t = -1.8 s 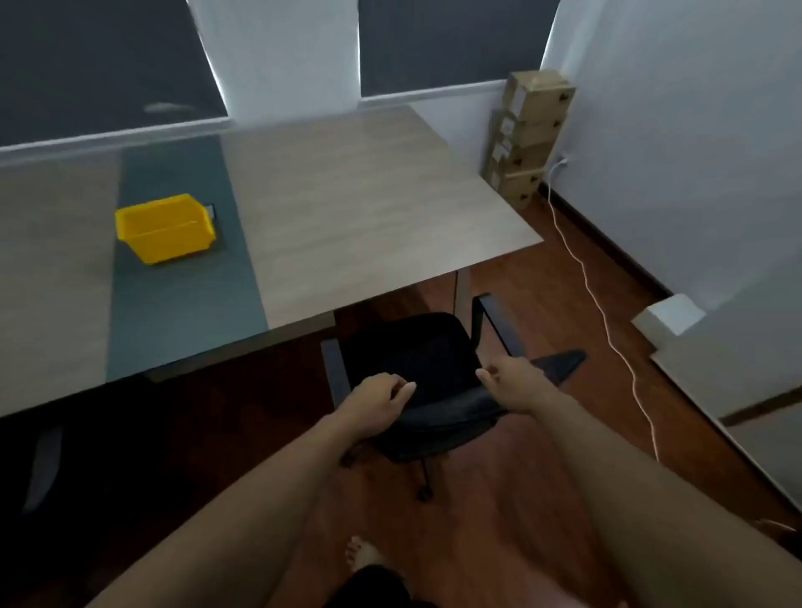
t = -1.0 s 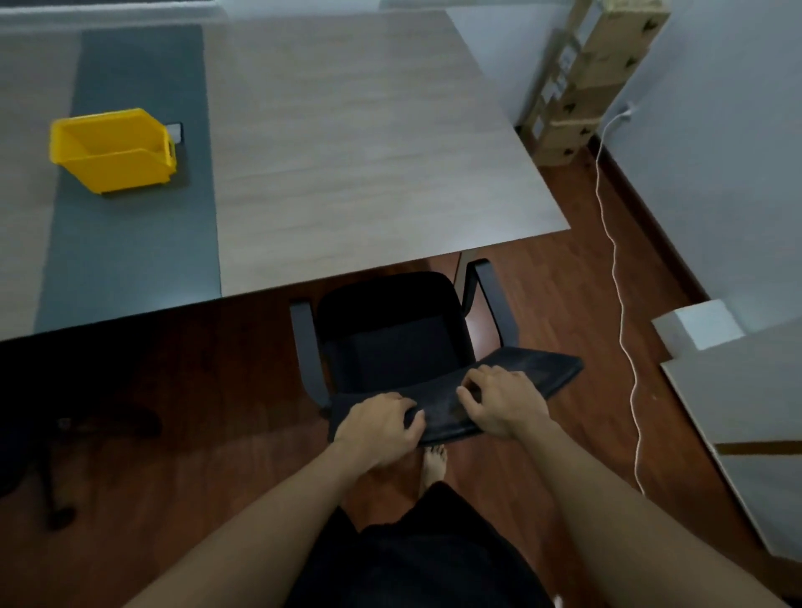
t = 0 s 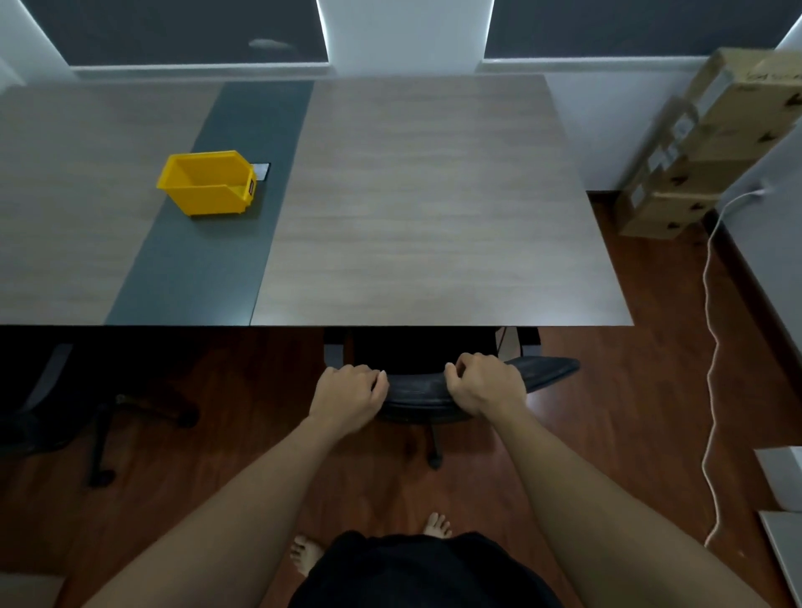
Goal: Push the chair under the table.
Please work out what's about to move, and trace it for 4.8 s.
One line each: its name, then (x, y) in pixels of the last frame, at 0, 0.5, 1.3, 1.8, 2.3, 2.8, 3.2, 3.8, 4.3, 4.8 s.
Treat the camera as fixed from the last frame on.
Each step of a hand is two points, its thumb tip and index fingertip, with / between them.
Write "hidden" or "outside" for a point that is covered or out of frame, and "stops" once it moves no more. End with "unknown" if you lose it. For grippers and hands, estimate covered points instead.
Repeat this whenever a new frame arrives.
black wheeled office chair: (44, 395) (44, 395) (44, 395) (44, 395) (44, 395) (44, 395) (44, 395) outside outside (13, 365)
left hand: (382, 371)/(372, 391) (364, 331)/(366, 336) (268, 323)/(264, 316) outside outside outside outside outside outside outside
right hand: (447, 363)/(459, 378) (428, 330)/(439, 343) (334, 312)/(359, 319) (100, 331)/(147, 336) outside outside outside outside outside outside

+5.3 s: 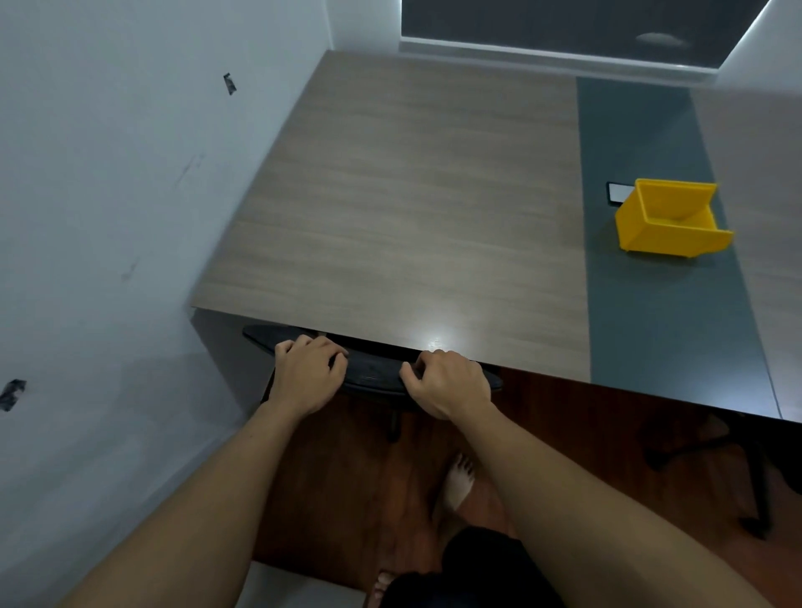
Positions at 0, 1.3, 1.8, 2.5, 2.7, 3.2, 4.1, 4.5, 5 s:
black wheeled office chair: (378, 374) (346, 374) stops
left hand: (337, 353)/(342, 358) (597, 405)/(580, 386) (722, 404)/(690, 385) (669, 358)/(645, 331) (653, 364)/(640, 331) (643, 367)/(635, 334) (642, 369)/(635, 335) (642, 367)/(634, 333) (640, 355)/(631, 322)
right hand: (407, 362)/(425, 373) (725, 435)/(728, 430) outside (717, 368)/(730, 345) (707, 370)/(733, 344) (700, 372)/(724, 346) (699, 372)/(722, 345) (698, 370)/(720, 344) (694, 359)/(715, 334)

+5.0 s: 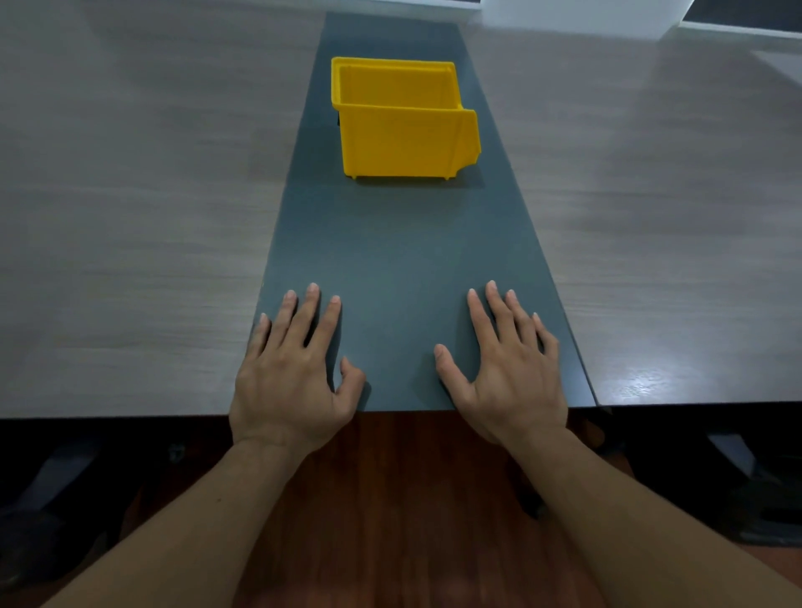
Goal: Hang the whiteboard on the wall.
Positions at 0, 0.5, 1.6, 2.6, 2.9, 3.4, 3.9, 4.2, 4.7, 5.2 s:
left hand: (348, 361)/(329, 296) (347, 352)/(328, 288) (353, 340)/(328, 273) (231, 156)/(225, 161) (25, 124)/(23, 127) unknown
right hand: (445, 347)/(480, 293) (443, 339)/(477, 286) (443, 328)/(480, 269) (416, 191)/(453, 199) (336, 144)/(370, 150) outside/(28, 146) unknown

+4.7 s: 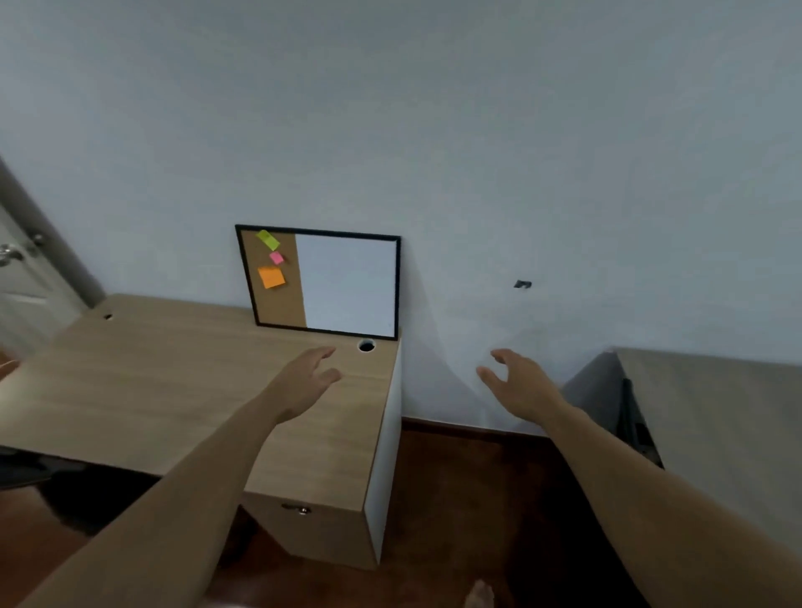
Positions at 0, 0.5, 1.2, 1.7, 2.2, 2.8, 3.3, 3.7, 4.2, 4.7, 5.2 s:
black-framed whiteboard with cork panel: (323, 283) (323, 283) (323, 283) (326, 275) (325, 277) (398, 282) (496, 287) (590, 311) (613, 321) (610, 290) (611, 283)
left hand: (338, 371)/(333, 348) (299, 280)/(294, 273) (262, 231)/(262, 243) (264, 247)/(261, 251) (254, 248)/(246, 244) (319, 255)/(317, 258) (414, 253)/(413, 255) (503, 267)/(498, 268) (525, 280)/(519, 279) (516, 275)/(509, 279) (517, 268)/(510, 274)
right hand: (480, 368)/(494, 352) (420, 273)/(430, 269) (381, 255)/(400, 257) (397, 259)/(403, 269) (399, 256)/(406, 263) (488, 274)/(488, 277) (607, 290)/(608, 293) (732, 327)/(727, 332) (717, 337)/(740, 344) (686, 293)/(718, 293) (671, 286)/(717, 281)

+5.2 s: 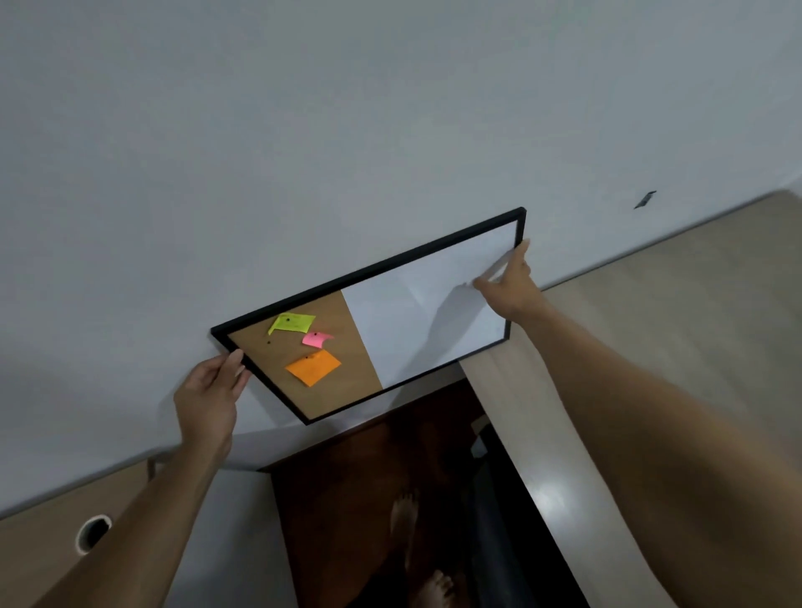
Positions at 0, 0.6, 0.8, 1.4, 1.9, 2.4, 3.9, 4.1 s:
black-framed whiteboard with cork panel: (391, 323) (407, 318) (429, 309) (489, 276) (538, 247) (573, 234) (574, 261) (574, 261)
left hand: (238, 356)/(238, 358) (259, 352)/(256, 345) (285, 338)/(283, 334) (364, 313)/(358, 307) (428, 288)/(430, 301) (468, 277)/(471, 286) (678, 510)/(666, 509) outside
right hand: (475, 279)/(527, 243) (430, 306)/(462, 287) (451, 296)/(479, 279) (483, 285)/(514, 264) (534, 259)/(565, 241) (557, 254)/(583, 241) outside outside

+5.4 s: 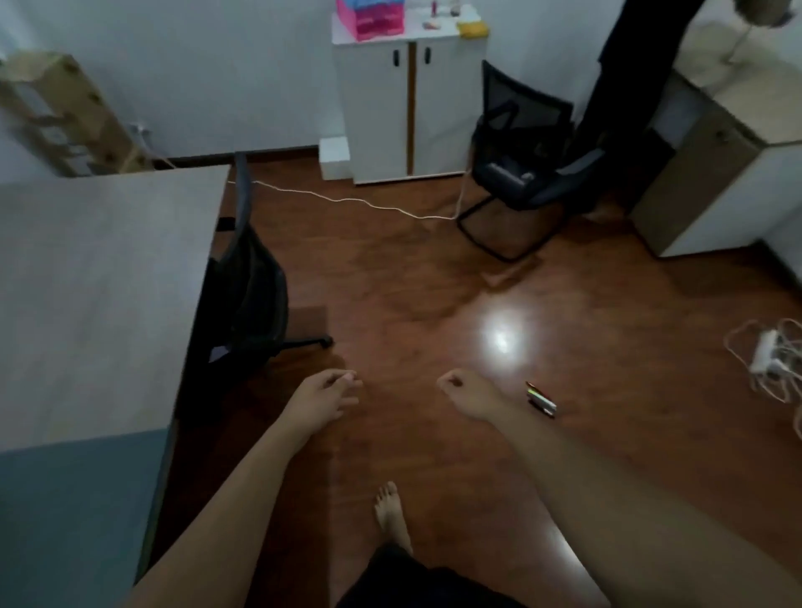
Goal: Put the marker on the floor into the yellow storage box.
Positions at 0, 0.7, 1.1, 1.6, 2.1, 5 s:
black marker: (541, 407) (541, 407) (541, 407) (541, 407) (541, 407) (532, 383)
left hand: (351, 374)/(359, 376) (527, 315)/(526, 323) (601, 317)/(598, 324) (606, 295)/(603, 303) (598, 301)/(601, 305) (591, 350)/(584, 354)
right hand: (444, 384)/(439, 392) (604, 366)/(596, 371) (667, 344)/(660, 352) (672, 300)/(664, 303) (653, 292)/(648, 299) unknown

